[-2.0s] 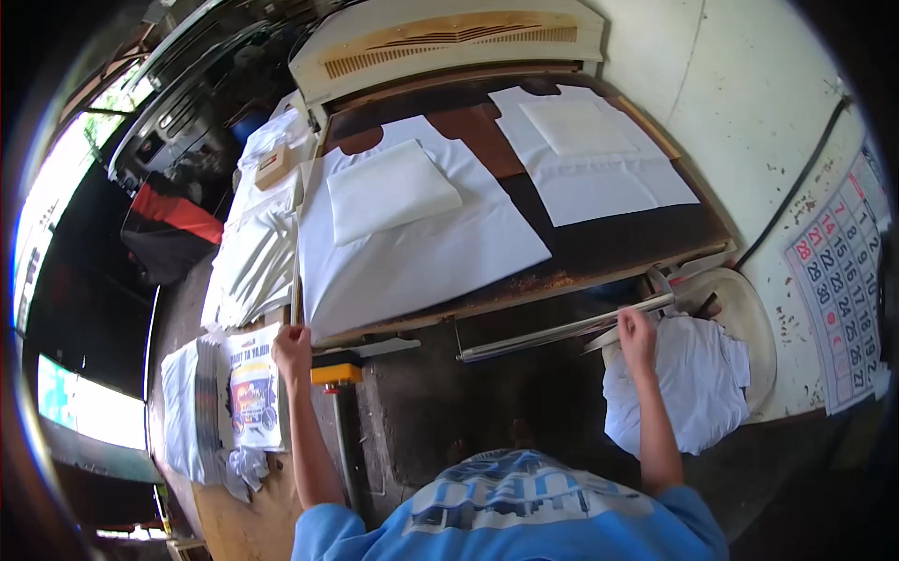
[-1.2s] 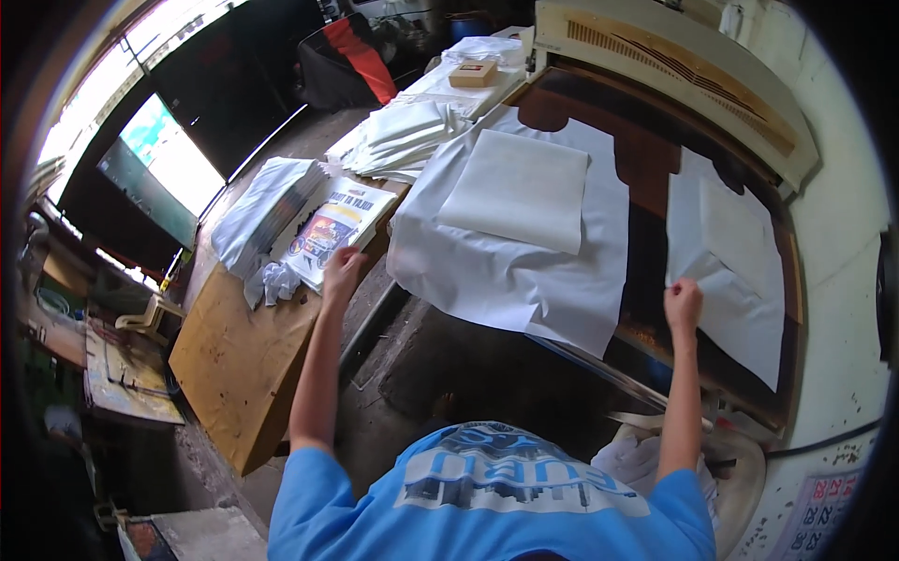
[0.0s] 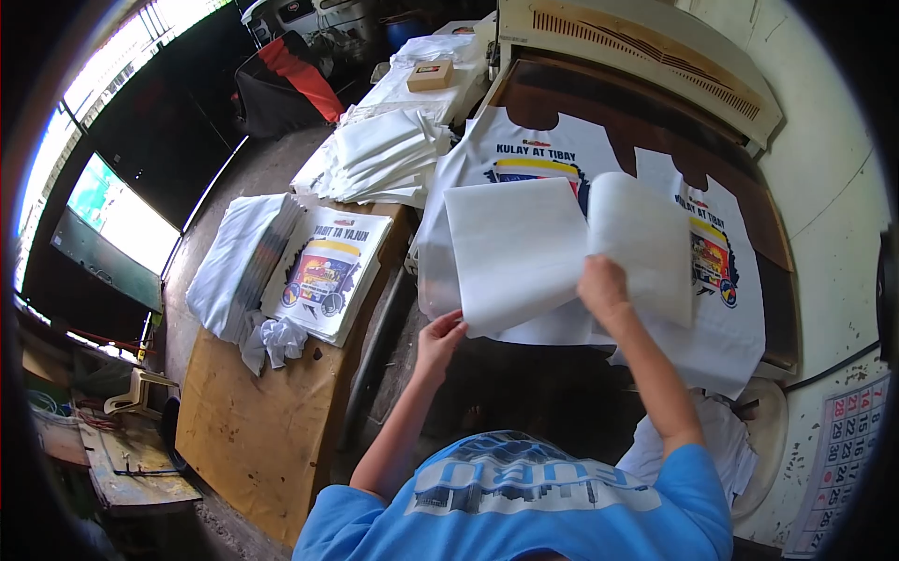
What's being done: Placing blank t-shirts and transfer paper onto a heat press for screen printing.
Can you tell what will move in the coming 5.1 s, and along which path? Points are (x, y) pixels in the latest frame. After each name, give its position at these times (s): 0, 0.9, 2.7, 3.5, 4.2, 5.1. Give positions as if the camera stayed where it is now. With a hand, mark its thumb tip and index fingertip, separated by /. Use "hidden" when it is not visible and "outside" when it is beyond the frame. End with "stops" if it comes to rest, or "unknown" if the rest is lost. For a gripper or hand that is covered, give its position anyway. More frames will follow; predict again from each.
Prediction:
white printed t-shirt panel: (709, 273) (709, 273) (709, 273) (709, 273) (709, 273) (698, 198)
white transfer paper sheet: (517, 252) (467, 231) (380, 135) hidden hidden hidden
white transfer paper sheet: (639, 245) (540, 243) (356, 117) (348, 133) hidden hidden
left hand: (465, 325)/(464, 313) (485, 308)/(492, 315) (331, 383)/(307, 409) (324, 364)/(301, 388) (510, 370)/(516, 364) (578, 116)/(578, 116)
right hand: (590, 275)/(589, 274) (538, 335)/(526, 349) (391, 150)/(395, 151) (352, 272)/(351, 272) (611, 394)/(598, 396) (820, 246)/(814, 237)

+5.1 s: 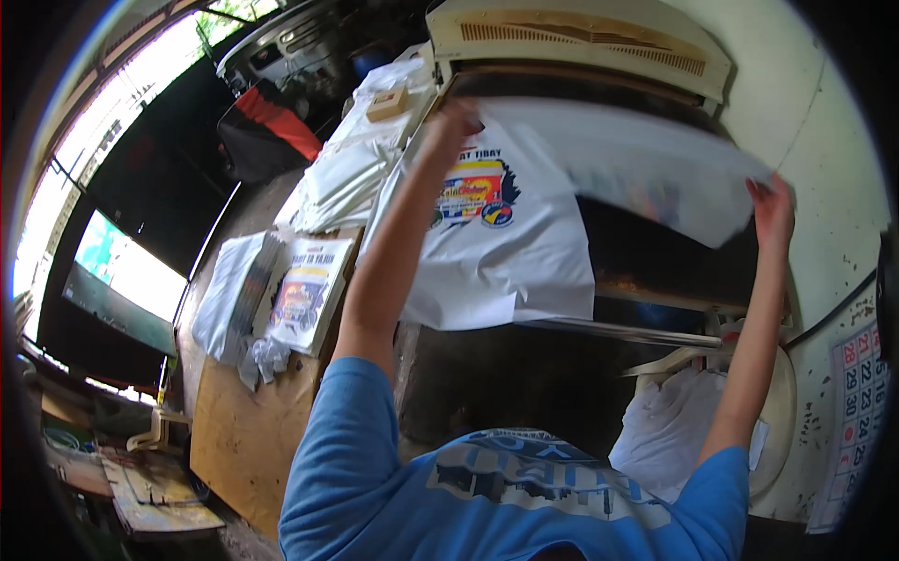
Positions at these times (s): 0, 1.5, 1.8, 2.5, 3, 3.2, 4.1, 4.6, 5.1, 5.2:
white printed t-shirt panel: (485, 231) hidden hidden (220, 434) (219, 448) (238, 449) hidden hidden hidden hidden
white printed t-shirt panel: (646, 168) (496, 228) (475, 251) (265, 422) (201, 449) (227, 449) (253, 433) (245, 437) (249, 448) (249, 448)
left hand: (471, 114)/(475, 114) (404, 310)/(405, 313) (353, 326)/(361, 333) (188, 536)/(177, 533) (141, 514)/(139, 513) (146, 488)/(144, 487) (273, 518)/(270, 518) (291, 530)/(289, 528) (301, 450)/(296, 439) (333, 433)/(328, 421)
right hand: (777, 178)/(768, 171) (620, 308)/(621, 309) (620, 308)/(628, 294) (331, 232)/(321, 207) (146, 294)/(144, 284) (149, 310)/(147, 309) (296, 385)/(294, 384) (296, 384)/(294, 383) outside outside

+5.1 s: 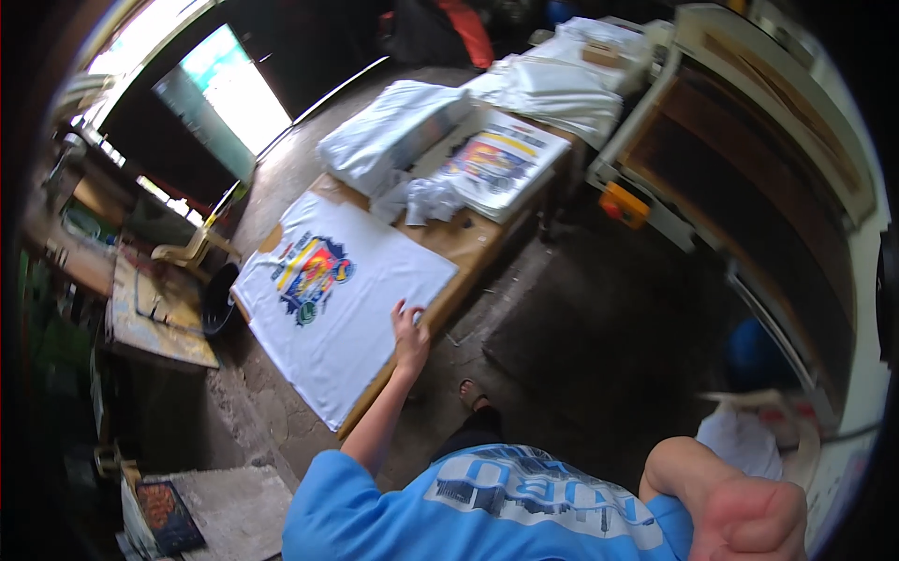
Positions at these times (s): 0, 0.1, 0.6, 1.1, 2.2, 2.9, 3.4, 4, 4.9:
blank white t-shirt panel: hidden hidden hidden (772, 504) (765, 512) (794, 491) (794, 494) (752, 415) (844, 354)
blank white t-shirt panel: hidden hidden hidden hidden hidden hidden (740, 474) (777, 428) (861, 340)
left hand: (420, 325)/(421, 310) (489, 316)/(492, 300) (598, 408)/(607, 404) (680, 406)/(684, 406) (747, 517)/(746, 511) (805, 454)/(801, 458) (799, 490)/(795, 490) (691, 363)/(705, 367) (784, 269)/(782, 255)

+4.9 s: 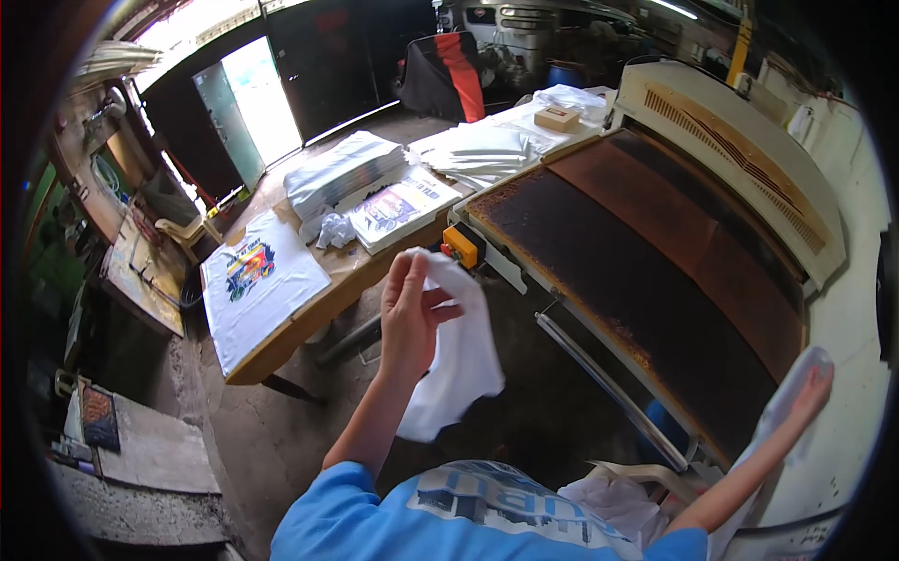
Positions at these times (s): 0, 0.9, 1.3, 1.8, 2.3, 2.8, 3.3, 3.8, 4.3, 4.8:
blank white t-shirt panel: (452, 351) (566, 253) (575, 272) (574, 278) (560, 256) (617, 144) (672, 119) (636, 194) (627, 213) (622, 218)
blank white t-shirt panel: (787, 407) (740, 418) stops
left hand: (416, 264)/(428, 255) (533, 147)/(539, 133) (501, 269)/(493, 264) (493, 275)/(490, 277) (462, 201)/(475, 216) (502, 33)/(509, 28) (584, 47)/(587, 29) (559, 141)/(564, 134) (533, 183)/(540, 180) (524, 186)/(530, 185)
right hand: (833, 372)/(828, 365) (678, 238)/(661, 241) (615, 357)/(616, 365) (617, 357)/(613, 368) (734, 305)/(732, 300) (809, 164)/(802, 160) (781, 157)/(777, 155) (717, 234)/(713, 239) (675, 292)/(678, 298) (679, 305)/(680, 312)

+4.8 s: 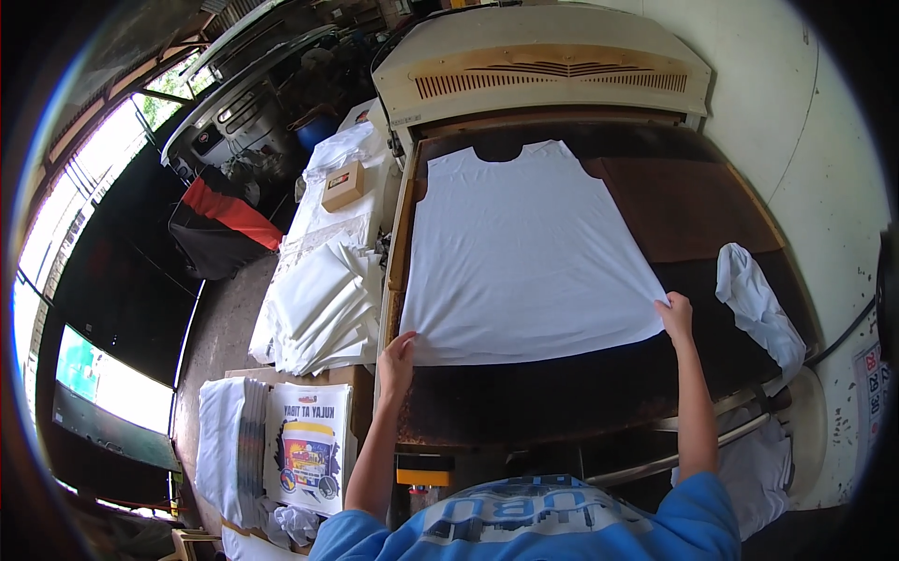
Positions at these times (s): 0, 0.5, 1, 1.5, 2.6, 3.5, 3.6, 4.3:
blank white t-shirt panel: (759, 309) (759, 309) (759, 309) (741, 317) (788, 288) (737, 204) (735, 210) (679, 171)
left hand: (410, 343)/(412, 333) (401, 377)/(401, 365) (533, 446)/(541, 440) (763, 403)/(761, 402) (780, 219)/(763, 178) (698, 88)/(679, 75) (685, 108)/(672, 94) (637, 152)/(622, 135)
right hand: (659, 301)/(664, 305) (698, 360)/(702, 358) (748, 402)/(749, 401) (802, 356)/(801, 358) (879, 292)/(874, 281) (857, 158)/(845, 153) (844, 153)/(833, 151) (766, 165)/(763, 168)

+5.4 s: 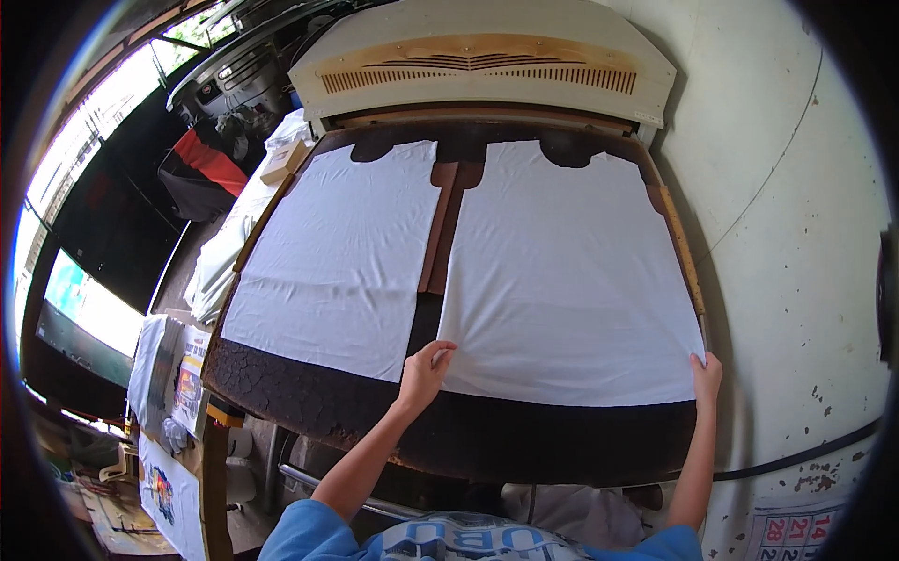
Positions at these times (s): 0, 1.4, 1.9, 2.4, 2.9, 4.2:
blank white t-shirt panel: (569, 273) (545, 270) stops
transfer paper sheet with colorful design: (190, 379) (190, 379) (194, 383) (190, 380) (138, 319) (340, 226)
left hand: (448, 351)/(449, 347) (191, 443)/(187, 434) (212, 423)/(209, 414) (206, 420)/(207, 416) (108, 334)/(108, 327) (290, 265)/(296, 256)
right hand: (694, 355)/(699, 363) (292, 349)/(286, 338) (272, 325)/(267, 316) (227, 335)/(225, 330) (174, 360)/(183, 378) (385, 254)/(396, 248)

